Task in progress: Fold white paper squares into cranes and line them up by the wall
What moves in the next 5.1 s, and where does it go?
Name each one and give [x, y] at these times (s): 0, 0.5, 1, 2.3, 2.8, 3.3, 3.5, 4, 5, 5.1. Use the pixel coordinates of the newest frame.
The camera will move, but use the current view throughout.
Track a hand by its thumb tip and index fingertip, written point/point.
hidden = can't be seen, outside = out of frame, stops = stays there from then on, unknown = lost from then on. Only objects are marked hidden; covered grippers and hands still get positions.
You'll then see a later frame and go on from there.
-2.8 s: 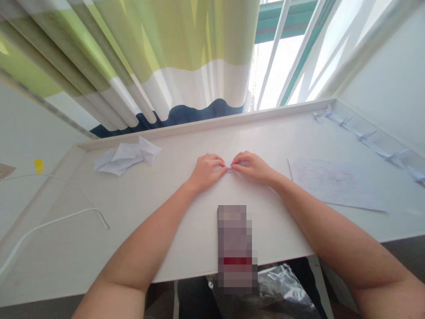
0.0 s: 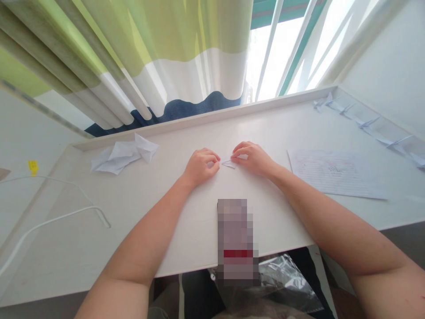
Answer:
left hand: [216, 162]/[217, 169] [222, 163]/[223, 166] [220, 165]/[219, 171] [224, 163]/[229, 157] [227, 172]/[228, 171] [226, 175]/[227, 177] [227, 175]/[226, 175] [225, 170]/[224, 169] [228, 166]/[227, 170] [225, 160]/[225, 163]
right hand: [232, 159]/[230, 162] [232, 158]/[228, 160] [232, 159]/[228, 163] [234, 159]/[229, 162] [237, 167]/[232, 171] [232, 176]/[233, 175] [229, 175]/[231, 174] [232, 165]/[225, 161] [235, 158]/[228, 159] [233, 162]/[226, 160]

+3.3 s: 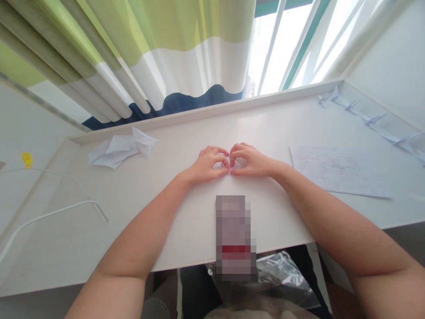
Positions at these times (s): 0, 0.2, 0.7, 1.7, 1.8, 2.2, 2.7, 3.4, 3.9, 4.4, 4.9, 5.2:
small folded white paper: [230, 165] [230, 165] [228, 159] [230, 156] [229, 154] [227, 155] [228, 155] [232, 155] [233, 153] [229, 149] [231, 148] [232, 148]
left hand: [226, 171]/[227, 173] [226, 171]/[225, 171] [225, 165]/[223, 165] [227, 162]/[226, 166] [224, 155]/[224, 159] [228, 150]/[221, 150] [227, 151]/[224, 149] [232, 156]/[224, 154] [234, 157]/[228, 157] [230, 156]/[227, 156] [237, 156]/[229, 154] [238, 155]/[231, 156]
right hand: [232, 172]/[233, 171] [229, 171]/[231, 170] [231, 161]/[225, 157] [235, 154]/[228, 155] [232, 157]/[226, 155] [228, 153]/[228, 152] [229, 149]/[226, 148] [231, 148]/[230, 152] [234, 148]/[230, 148] [228, 155]/[227, 157] [228, 152]/[231, 142] [227, 151]/[231, 152]

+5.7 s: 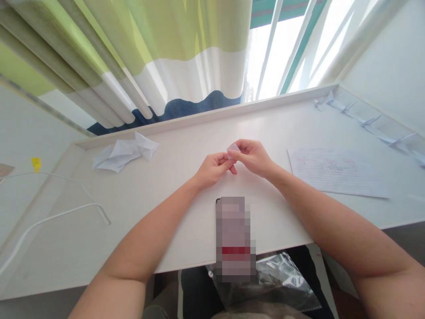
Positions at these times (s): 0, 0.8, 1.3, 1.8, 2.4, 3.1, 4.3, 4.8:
small folded white paper: [233, 150] [233, 154] [231, 153] [231, 153] [234, 161] [241, 184] [221, 156] [222, 158]
left hand: [241, 159]/[236, 165] [240, 161]/[234, 168] [241, 159]/[233, 167] [240, 158]/[233, 169] [245, 166]/[231, 175] [250, 194]/[240, 203] [225, 158]/[221, 160] [224, 160]/[220, 160]
right hand: [225, 152]/[231, 156] [229, 146]/[232, 156] [228, 145]/[241, 161] [226, 148]/[236, 160] [224, 149]/[234, 160] [234, 182]/[245, 187] [224, 158]/[224, 147] [220, 162]/[223, 159]

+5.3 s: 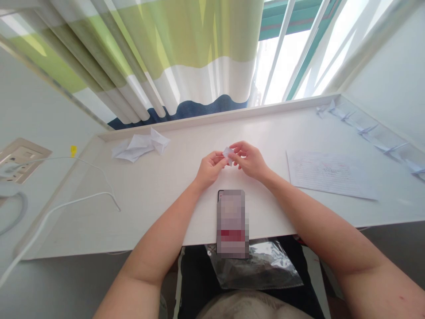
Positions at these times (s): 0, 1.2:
right hand: [225, 154]/[230, 151] [228, 158]/[225, 162]

